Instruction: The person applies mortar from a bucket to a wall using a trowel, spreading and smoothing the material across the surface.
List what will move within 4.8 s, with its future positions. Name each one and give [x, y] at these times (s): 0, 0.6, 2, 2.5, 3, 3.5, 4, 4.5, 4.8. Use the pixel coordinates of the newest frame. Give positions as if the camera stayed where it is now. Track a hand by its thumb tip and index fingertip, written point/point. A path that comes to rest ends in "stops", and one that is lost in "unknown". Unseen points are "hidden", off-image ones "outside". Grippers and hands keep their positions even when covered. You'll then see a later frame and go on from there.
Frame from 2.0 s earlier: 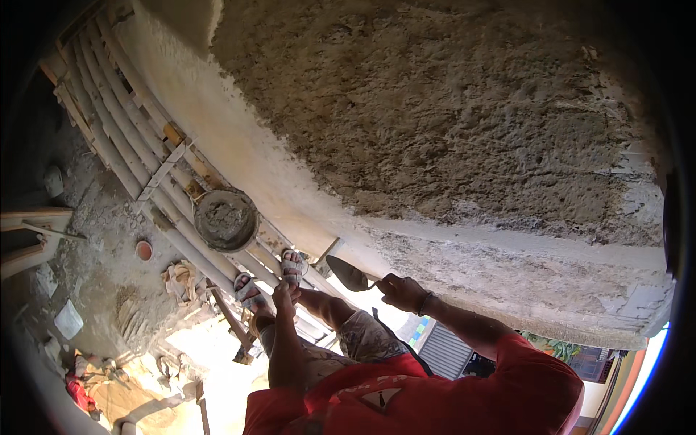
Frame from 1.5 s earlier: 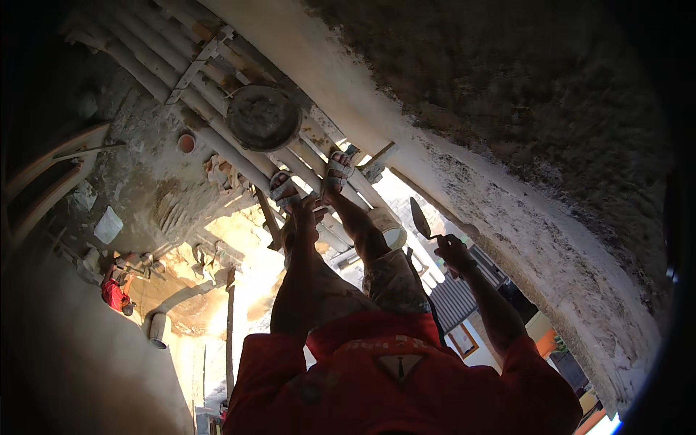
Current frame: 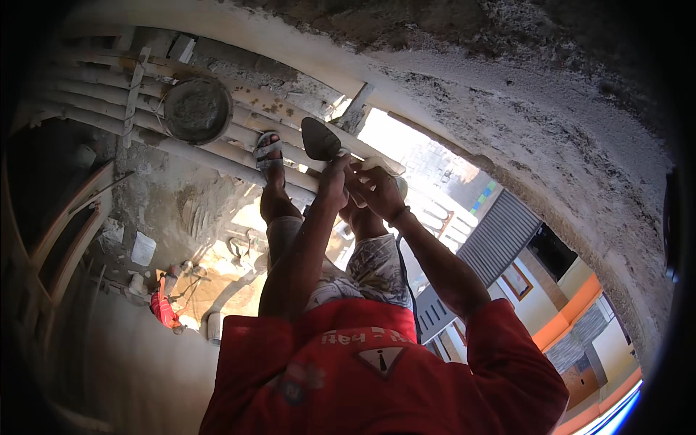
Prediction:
steel trowel with wooden handle: [325, 144] [334, 109] [390, 140] [369, 139] [360, 140] [311, 122] [206, 83] [219, 81] [209, 92]
left hand: [346, 154]/[352, 156] [341, 122]/[340, 129] [386, 162]/[372, 152] [268, 105]/[253, 108] [232, 157]/[230, 164] [187, 133]/[183, 139] [188, 130]/[185, 128] [205, 132]/[202, 129] [209, 130]/[205, 128]
right hand: [360, 179]/[363, 172] [425, 211]/[423, 203] [372, 170]/[368, 170] [374, 175]/[375, 173] [374, 173]/[379, 171] [335, 155]/[331, 142] [226, 101]/[221, 93] [244, 92]/[239, 85] [214, 89]/[218, 88]

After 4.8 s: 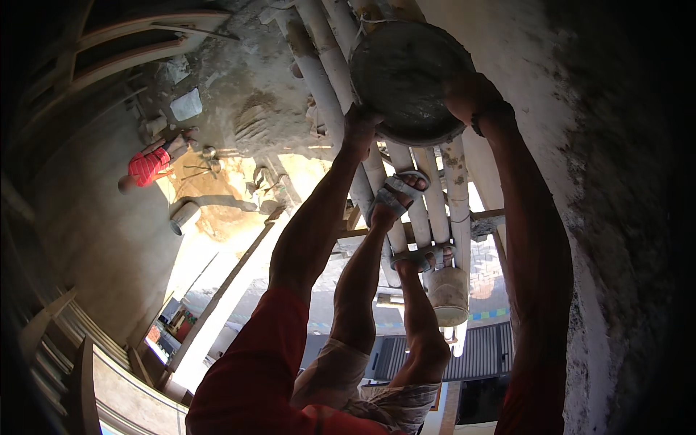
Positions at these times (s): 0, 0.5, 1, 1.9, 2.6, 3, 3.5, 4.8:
steel trowel with wooden handle: [433, 87] [426, 112] [511, 112] [530, 278] [567, 365] [582, 363] [565, 412] outside
dark mortar bucket with handle: [411, 83] [399, 85] [402, 84] [458, 302] [474, 421] [457, 432] [464, 430] [460, 414]
left hand: [375, 115]/[368, 103] [368, 99]/[366, 98] [366, 109]/[364, 103] [397, 293]/[402, 267] [399, 372]/[412, 346] [387, 370]/[387, 357] [403, 378]/[410, 362] [393, 359]/[397, 347]
right hand: [444, 94]/[447, 96] [468, 154]/[458, 125] [486, 175]/[490, 165] [494, 313]/[485, 315] [497, 399]/[517, 385] [511, 397]/[534, 370] [523, 427]/[545, 419] outside

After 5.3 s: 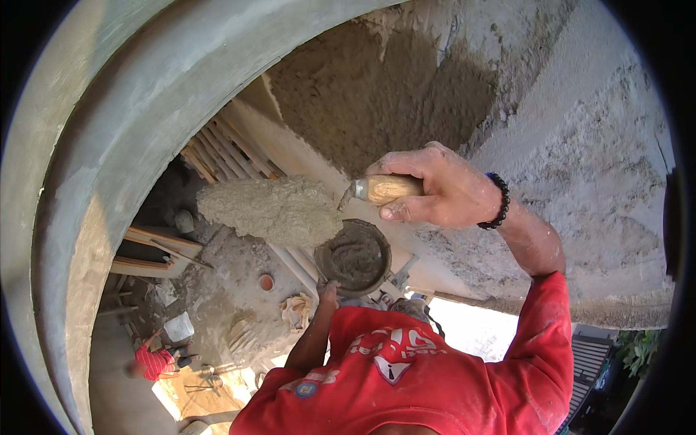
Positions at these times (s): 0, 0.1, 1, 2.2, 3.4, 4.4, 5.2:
steel trowel with wooden handle: [304, 204] [325, 164] [373, 266] [415, 212] [369, 275] [387, 211] [426, 146]
dark mortar bucket with handle: [352, 258] [356, 258] [362, 259] [357, 265] [367, 266] [364, 260] [359, 261]
left hand: [338, 282]/[332, 275] [339, 283]/[333, 275] [348, 287]/[342, 279] [341, 286]/[335, 279] [348, 291]/[345, 279] [344, 277]/[341, 270] [342, 285]/[337, 276]
right hand: [390, 211]/[380, 185] [400, 167]/[388, 152] [393, 267]/[396, 265] [509, 226]/[486, 194] [383, 278]/[381, 272] [444, 236]/[437, 210] [477, 190]/[474, 162]

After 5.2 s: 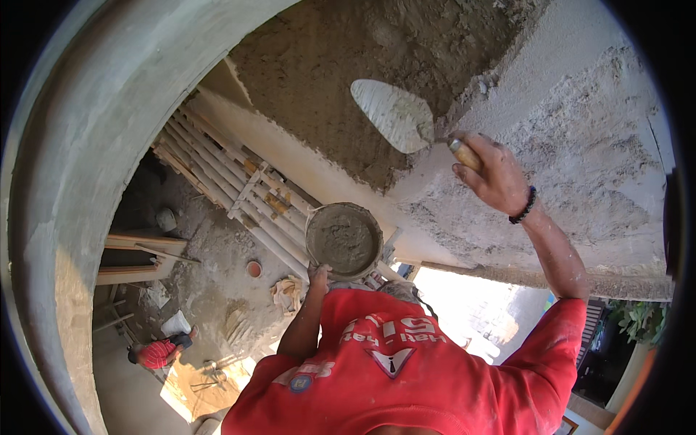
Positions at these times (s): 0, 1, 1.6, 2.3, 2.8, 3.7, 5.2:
steel trowel with wooden handle: [406, 123] [355, 240] [290, 123] [375, 206] [368, 237] [475, 155] [392, 234]
dark mortar bucket with handle: [344, 241] [343, 240] [334, 235] [340, 229] [361, 224] [359, 240] [392, 209]
left hand: [329, 267]/[323, 258] [329, 269]/[322, 260] [323, 263]/[315, 255] [326, 252]/[321, 244] [335, 250]/[331, 230] [329, 251]/[325, 231] [358, 229]/[360, 203]
right hand: [461, 168]/[458, 138] [387, 253]/[381, 244] [373, 122]/[354, 94] [407, 213]/[400, 204] [396, 250]/[389, 241] [574, 200]/[554, 144] [422, 257]/[418, 241]

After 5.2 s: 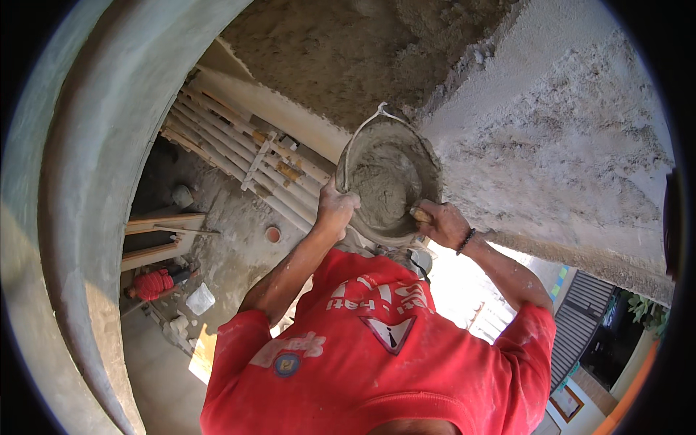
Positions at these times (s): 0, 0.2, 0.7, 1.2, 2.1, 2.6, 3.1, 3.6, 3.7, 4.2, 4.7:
steel trowel with wooden handle: [391, 203] [393, 194] [367, 185] [435, 84] [375, 189] [326, 164] [390, 101] [395, 182] [391, 189] [368, 186] [338, 186]
dark mortar bucket with handle: [388, 181] [383, 180] [348, 193] [346, 194] [371, 176] [327, 187] [335, 189] [378, 175] [380, 178] [363, 176] [321, 189]
left hand: [355, 202]/[356, 176] [351, 203]/[352, 177] [319, 218]/[316, 188] [317, 217]/[316, 192] [335, 201]/[336, 171] [299, 213]/[292, 185] [307, 214]/[301, 186] [346, 193]/[348, 163] [348, 193]/[352, 165] [332, 200]/[330, 169] [295, 217]/[289, 195]
right hand: [421, 226]/[418, 210] [429, 220]/[426, 203] [442, 210]/[431, 182] [503, 138]/[497, 103] [419, 216]/[408, 197] [403, 181]/[389, 156] [451, 140]/[439, 114] [422, 203]/[415, 191] [415, 214]/[408, 203] [407, 213]/[399, 196] [391, 209]/[385, 182]

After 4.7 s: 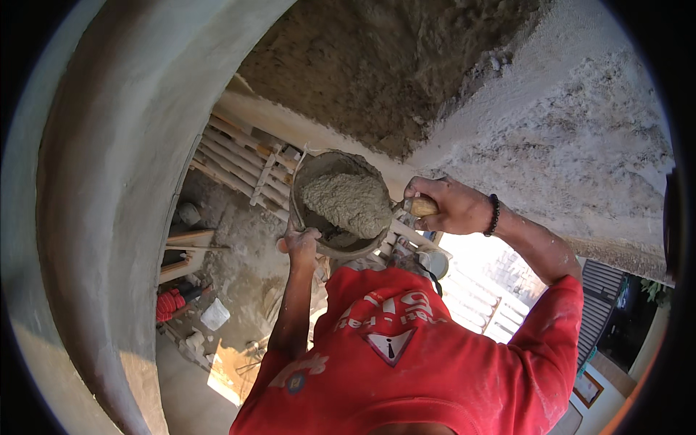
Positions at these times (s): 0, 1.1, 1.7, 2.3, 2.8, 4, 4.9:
steel trowel with wooden handle: [362, 204] [402, 188] [376, 203] [344, 203] [406, 73] [390, 193] [335, 191]
dark mortar bucket with handle: [339, 203] [381, 184] [377, 184] [324, 205] [321, 217] [373, 184] [315, 187]
left hand: [315, 234]/[307, 212] [352, 207]/[349, 176] [344, 208]/[339, 180] [300, 236]/[288, 215] [298, 248]/[287, 224] [342, 210]/[338, 182] [291, 221]/[278, 198]
right hand: [418, 224]/[410, 197] [430, 202]/[427, 194] [413, 226]/[404, 209] [403, 217]/[389, 189] [458, 99]/[455, 78] [421, 211]/[418, 201] [384, 202]/[375, 183]

